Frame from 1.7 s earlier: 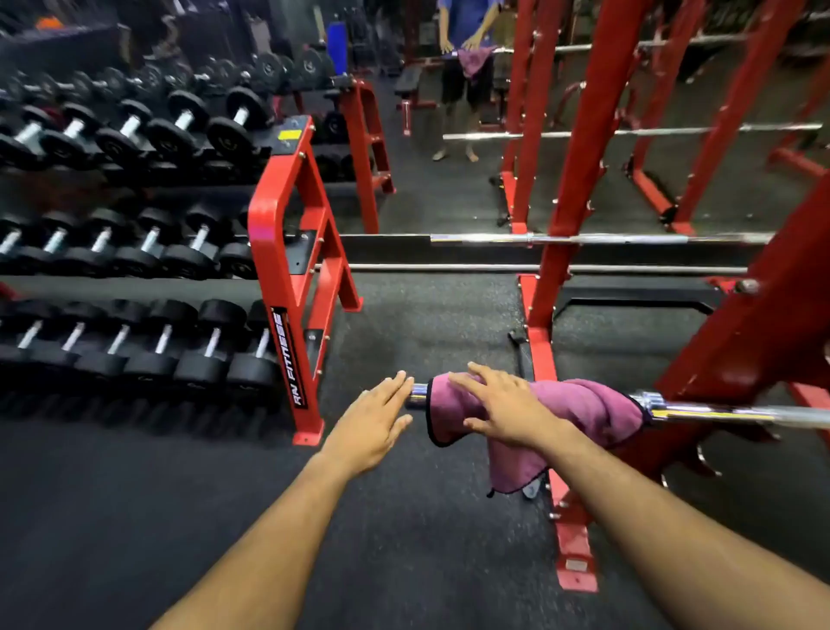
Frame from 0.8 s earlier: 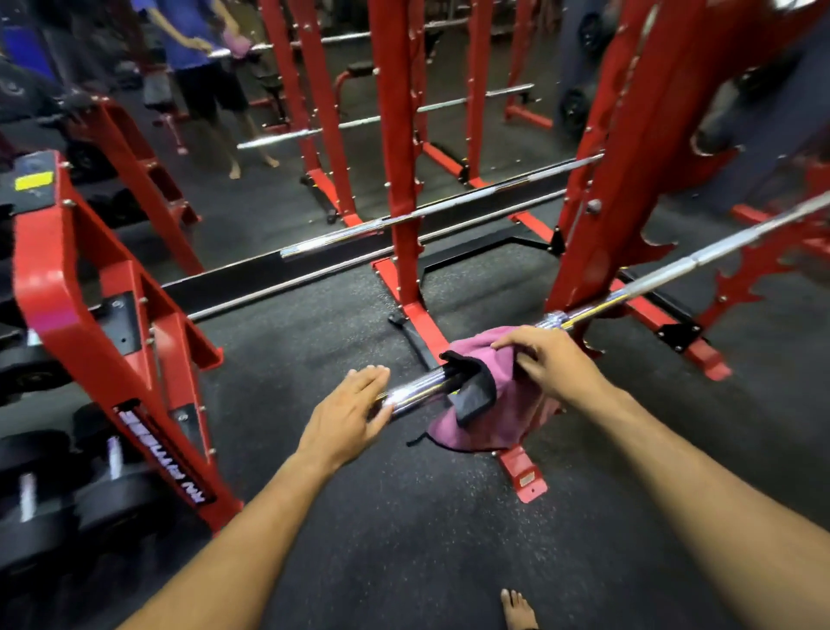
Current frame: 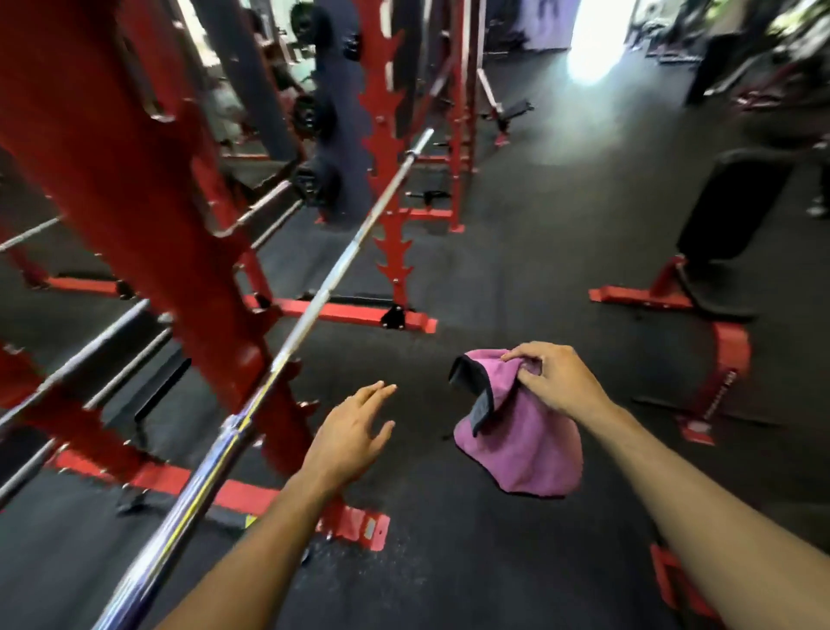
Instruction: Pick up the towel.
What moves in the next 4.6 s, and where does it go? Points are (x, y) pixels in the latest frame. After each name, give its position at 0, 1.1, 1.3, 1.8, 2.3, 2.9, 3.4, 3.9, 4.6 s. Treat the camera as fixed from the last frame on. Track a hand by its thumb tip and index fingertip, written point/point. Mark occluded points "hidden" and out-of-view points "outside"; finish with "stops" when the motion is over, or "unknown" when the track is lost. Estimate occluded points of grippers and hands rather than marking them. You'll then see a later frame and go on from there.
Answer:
pink towel with black trim: (516, 426) (713, 326) (711, 303) (724, 247) (709, 211) (722, 196) (737, 191) (756, 186) (770, 202)
left hand: (399, 418)/(399, 383) (632, 269)/(644, 254) (648, 253)/(660, 239) (704, 218)/(703, 218) (703, 197)/(715, 193) (726, 180)/(721, 188) (727, 175)/(723, 174) (728, 176)/(728, 167) (744, 194)/(758, 195)
right hand: (530, 371)/(511, 363) (745, 299)/(737, 286) (744, 279)/(735, 269) (746, 225)/(741, 217) (741, 199)/(719, 180) (755, 170)/(762, 171) (778, 169)/(780, 168) (789, 159)/(797, 151) (801, 167)/(796, 166)

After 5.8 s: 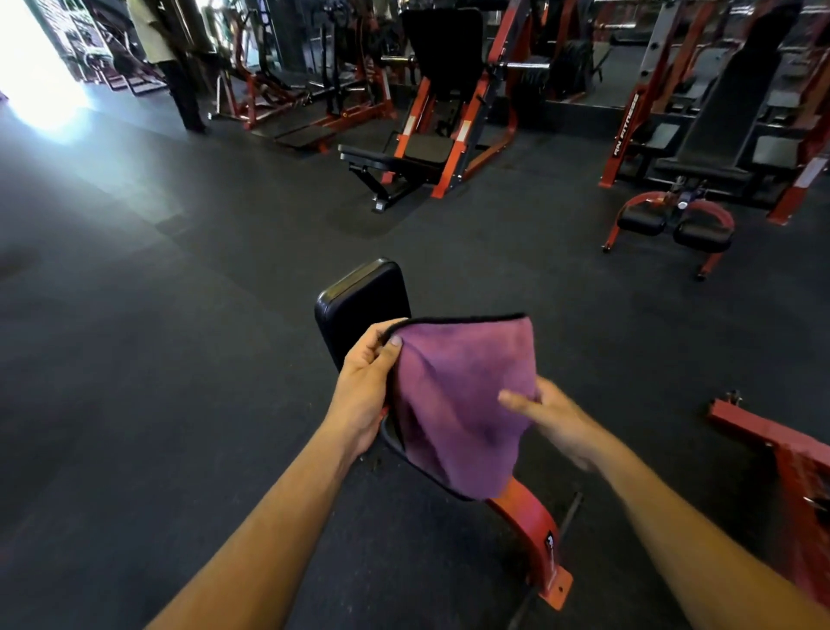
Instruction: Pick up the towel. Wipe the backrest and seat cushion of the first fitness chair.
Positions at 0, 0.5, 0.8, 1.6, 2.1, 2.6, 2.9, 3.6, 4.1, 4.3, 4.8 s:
pink towel with black trim: (460, 400) (434, 531) (372, 471) (277, 360) (299, 337) (332, 282) (328, 279) (335, 290) (326, 288) (364, 269) (318, 362)
left hand: (398, 342)/(410, 333) (398, 478)/(399, 471) (329, 487)/(332, 442) (229, 349)/(225, 344) (260, 343)/(280, 311) (326, 297)/(345, 291) (343, 327)/(367, 308) (347, 326)/(371, 313) (341, 330)/(366, 309) (345, 313)/(367, 309) (328, 294)/(356, 293)
right hand: (492, 390)/(485, 381) (465, 522)/(450, 488) (400, 438)/(395, 400) (350, 304)/(329, 305) (310, 324)/(315, 318) (317, 290)/(340, 273) (312, 291)/(332, 266) (327, 296)/(346, 272) (310, 299)/(333, 277) (356, 274)/(369, 252) (332, 342)/(335, 353)

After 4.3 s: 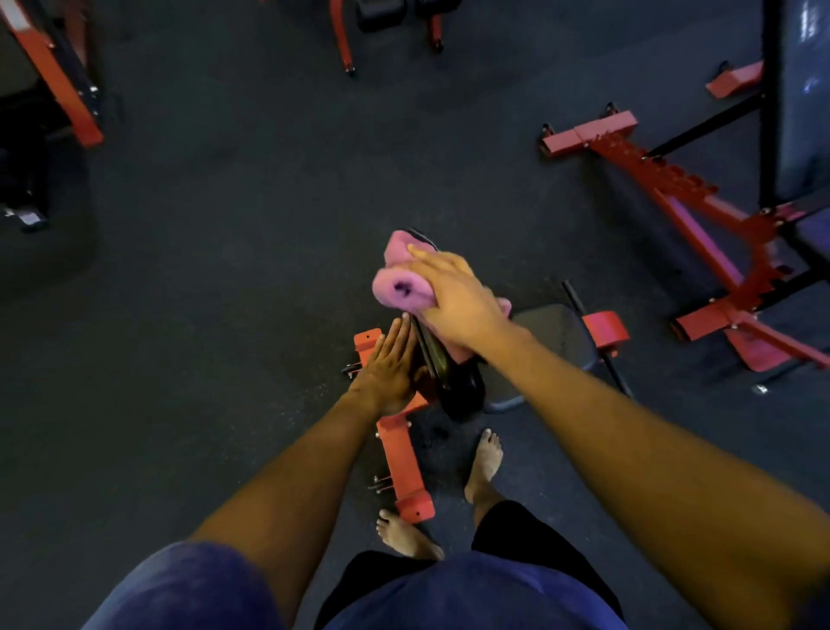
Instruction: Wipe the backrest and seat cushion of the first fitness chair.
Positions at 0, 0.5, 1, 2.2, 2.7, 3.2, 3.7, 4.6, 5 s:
pink towel with black trim: (421, 288) (543, 445) (490, 418) (473, 433) (489, 419) (489, 418) (505, 394) (497, 366) (467, 306)
left hand: (418, 365)/(410, 332) (452, 370)/(480, 326) (466, 356)/(486, 333) (493, 363)/(493, 362) (488, 360)/(495, 357) (480, 363)/(486, 350) (477, 307)/(483, 284) (441, 264)/(431, 234) (444, 264)/(435, 235)
right hand: (418, 306)/(394, 261) (535, 408)/(518, 413) (499, 401)/(503, 385) (484, 425)/(479, 419) (484, 416)/(482, 418) (485, 417)/(480, 418) (511, 387)/(507, 386) (471, 374)/(471, 362) (459, 291)/(452, 296)

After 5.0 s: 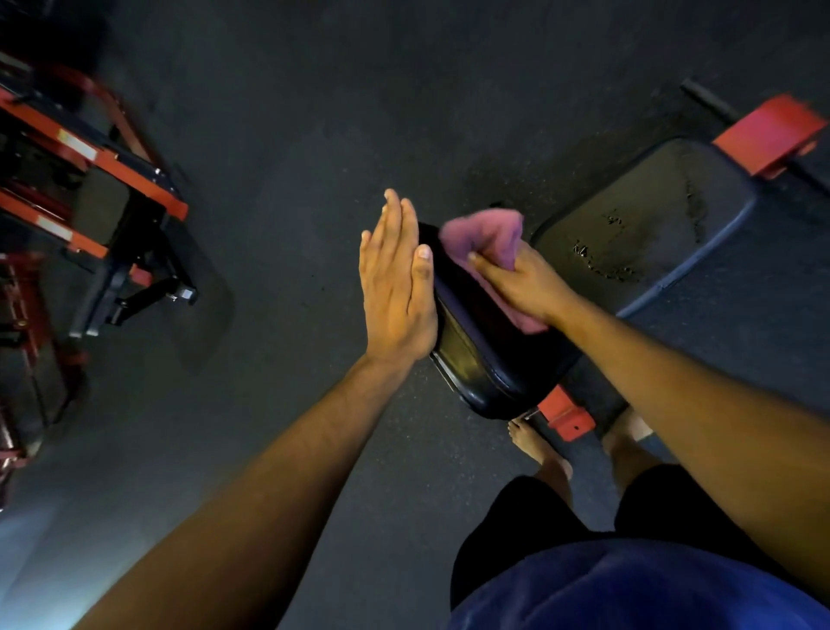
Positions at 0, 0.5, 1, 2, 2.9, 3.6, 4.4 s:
pink towel with black trim: (490, 260) (513, 275) (561, 317) (569, 314) (521, 246) (524, 248) (445, 159)
left hand: (417, 247)/(399, 205) (463, 271)/(472, 239) (491, 300)/(512, 285) (488, 304)/(500, 281) (491, 307)/(494, 285) (489, 305)/(488, 288) (476, 284)/(467, 287)
right hand: (464, 256)/(473, 249) (502, 284)/(505, 281) (539, 314)/(535, 315) (557, 303)/(560, 311) (512, 239)/(517, 253) (516, 243)/(526, 252) (422, 150)/(417, 152)

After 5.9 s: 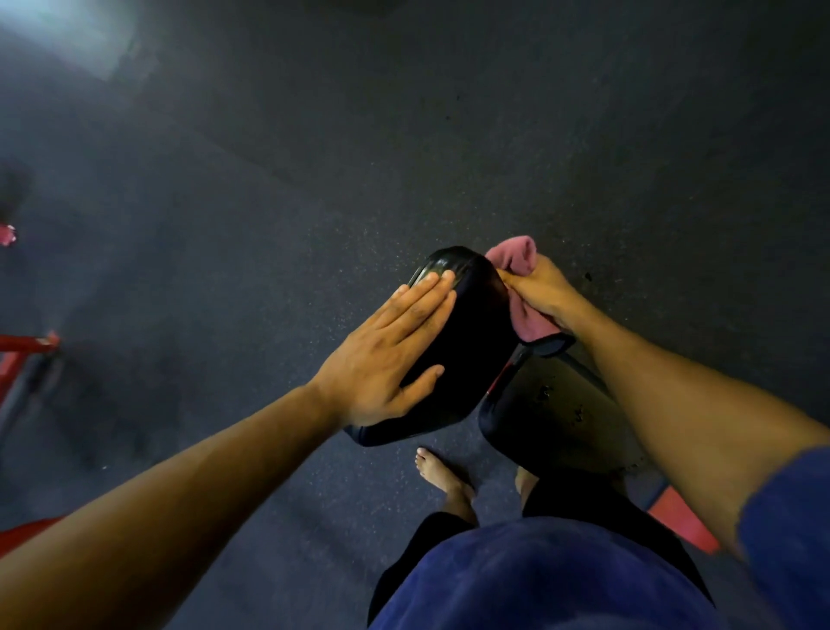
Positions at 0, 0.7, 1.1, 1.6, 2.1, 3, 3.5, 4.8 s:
pink towel with black trim: (523, 288) (575, 294) (515, 293) (523, 306) (530, 313) (575, 455) (555, 556) (541, 379)
left hand: (438, 359)/(442, 290) (475, 331)/(495, 269) (477, 305)/(496, 285) (473, 303)/(496, 290) (472, 303)/(495, 287) (456, 375)/(471, 336) (444, 405)/(457, 359) (484, 418)/(504, 380)
right hand: (495, 273)/(490, 267) (557, 264)/(555, 269) (486, 284)/(487, 284) (514, 295)/(520, 306) (525, 300)/(531, 310) (572, 434)/(581, 435) (552, 534)/(579, 510) (517, 383)/(522, 353)

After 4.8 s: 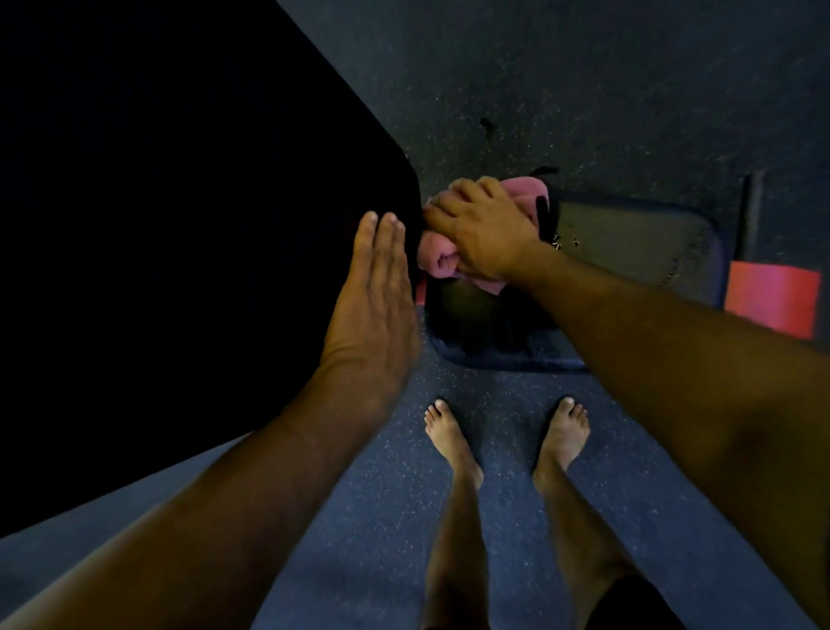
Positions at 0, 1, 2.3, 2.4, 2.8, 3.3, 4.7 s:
pink towel with black trim: (482, 234) (484, 316) (631, 308) (675, 328) (590, 340) (620, 220) (723, 274)
left hand: (417, 324)/(410, 240) (416, 325)/(424, 257) (522, 242)/(540, 192) (523, 244)/(542, 193) (522, 241)/(540, 192) (509, 231)/(510, 179) (556, 294)/(560, 237)
right hand: (453, 260)/(437, 213) (477, 357)/(437, 329) (603, 310)/(638, 265) (646, 331)/(694, 290) (550, 340)/(589, 285) (582, 204)/(586, 167) (699, 245)/(709, 239)

